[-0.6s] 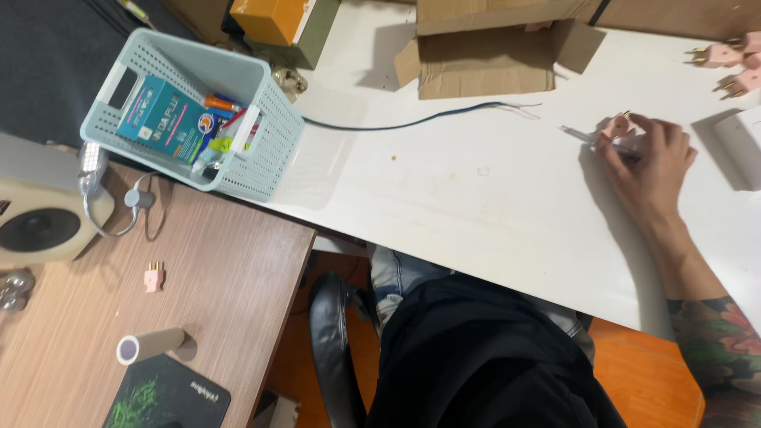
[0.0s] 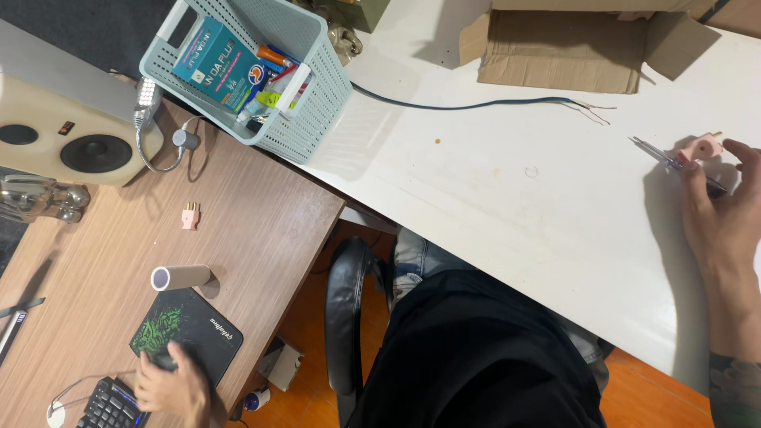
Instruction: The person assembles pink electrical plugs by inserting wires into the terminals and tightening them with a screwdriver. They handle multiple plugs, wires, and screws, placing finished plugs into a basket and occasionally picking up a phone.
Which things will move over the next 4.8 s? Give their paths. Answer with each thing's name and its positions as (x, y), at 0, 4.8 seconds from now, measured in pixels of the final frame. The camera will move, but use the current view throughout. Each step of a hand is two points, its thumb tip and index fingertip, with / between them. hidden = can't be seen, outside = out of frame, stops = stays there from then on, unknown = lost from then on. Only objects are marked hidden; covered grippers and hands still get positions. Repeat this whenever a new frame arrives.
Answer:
pink two-pin plug: (702, 149) (732, 148)
left hand: (171, 340)/(142, 350) outside
right hand: (693, 162)/(727, 146) (727, 176)/outside

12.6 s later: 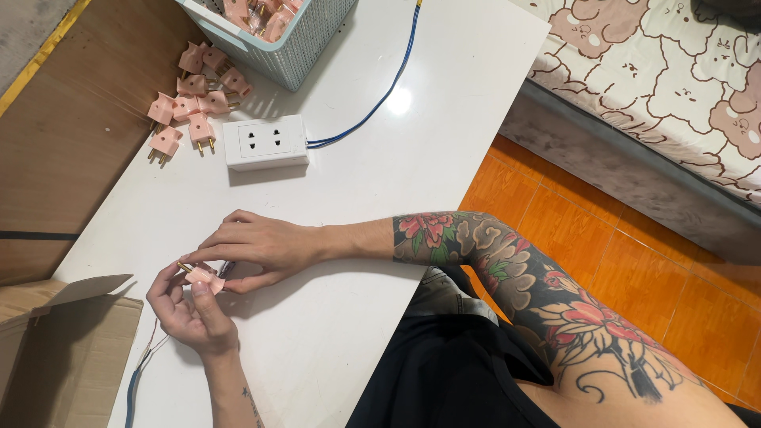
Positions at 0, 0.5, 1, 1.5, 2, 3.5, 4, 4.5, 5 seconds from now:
pink two-pin plug: (203, 279) (203, 279) (203, 278) (202, 280) (202, 279) (203, 277) (203, 278) (170, 276) (152, 281)
left hand: (197, 284)/(178, 267) (197, 284)/(178, 266) (197, 284)/(178, 267) (196, 282)/(178, 268) (196, 282)/(178, 270) (197, 282)/(178, 268) (198, 280)/(178, 266) (166, 287)/(147, 283) (144, 294)/(129, 283)
right hand: (222, 289)/(189, 262) (223, 289)/(188, 262) (222, 289)/(188, 262) (221, 288)/(187, 263) (222, 289)/(187, 264) (221, 288)/(187, 263) (221, 288)/(188, 262) (224, 285)/(192, 243) (226, 262)/(227, 247)

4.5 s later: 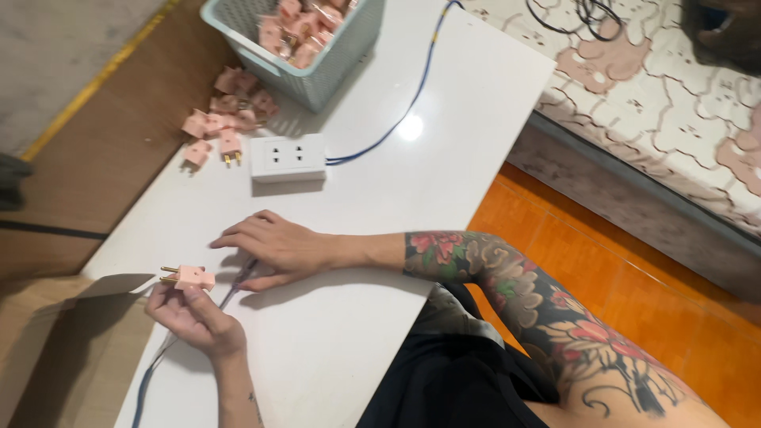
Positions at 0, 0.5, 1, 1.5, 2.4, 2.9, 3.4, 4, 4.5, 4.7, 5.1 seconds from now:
pink two-pin plug: (193, 278) (175, 282) (172, 287) (170, 285) (217, 277) (227, 273) (229, 274) (218, 283) (215, 270) (211, 270) (194, 265)
clear-handled tester screwdriver: (241, 277) (227, 273) (222, 246) (216, 241) (213, 238) (217, 255) (218, 256) (207, 270) (232, 248) (229, 248) (230, 219)
left hand: (188, 289)/(170, 284) (167, 294)/(154, 283) (164, 298)/(150, 285) (152, 299)/(148, 281) (205, 279)/(198, 251) (217, 278)/(218, 252) (218, 279)/(221, 253) (209, 281)/(212, 261) (234, 267)/(211, 249) (231, 268)/(200, 253) (209, 259)/(180, 257)
right hand: (241, 290)/(215, 249) (243, 270)/(245, 256) (238, 248)/(237, 236) (237, 240)/(225, 231) (237, 239)/(223, 232) (237, 254)/(222, 246) (237, 255)/(220, 245) (232, 263)/(213, 251) (239, 254)/(223, 245) (239, 253)/(220, 242) (241, 220)/(239, 207)

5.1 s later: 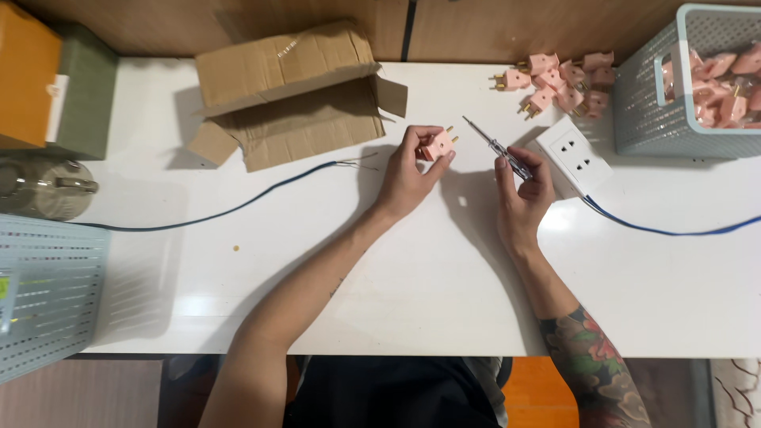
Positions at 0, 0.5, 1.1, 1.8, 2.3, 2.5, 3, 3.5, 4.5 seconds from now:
pink two-pin plug: (438, 145) (439, 145) (443, 145) (443, 146) (445, 142) (445, 142) (450, 147) (453, 154) (450, 157)
clear-handled tester screwdriver: (499, 150) (494, 172) (508, 166) (495, 174) (484, 175) (482, 174) (485, 177) (490, 176) (493, 177)
left hand: (451, 154)/(438, 130) (447, 153)/(444, 132) (452, 157)/(445, 130) (440, 143)/(450, 132) (434, 144)/(442, 128) (436, 144)/(444, 127) (442, 146)/(449, 127) (449, 154)/(452, 135) (445, 154)/(448, 140)
right hand: (503, 159)/(512, 150) (498, 178)/(506, 173) (515, 175)/(522, 168) (500, 182)/(507, 177) (488, 185)/(496, 181) (484, 185)/(492, 180) (488, 189)/(489, 176) (489, 186)/(508, 169) (498, 190)/(507, 168)

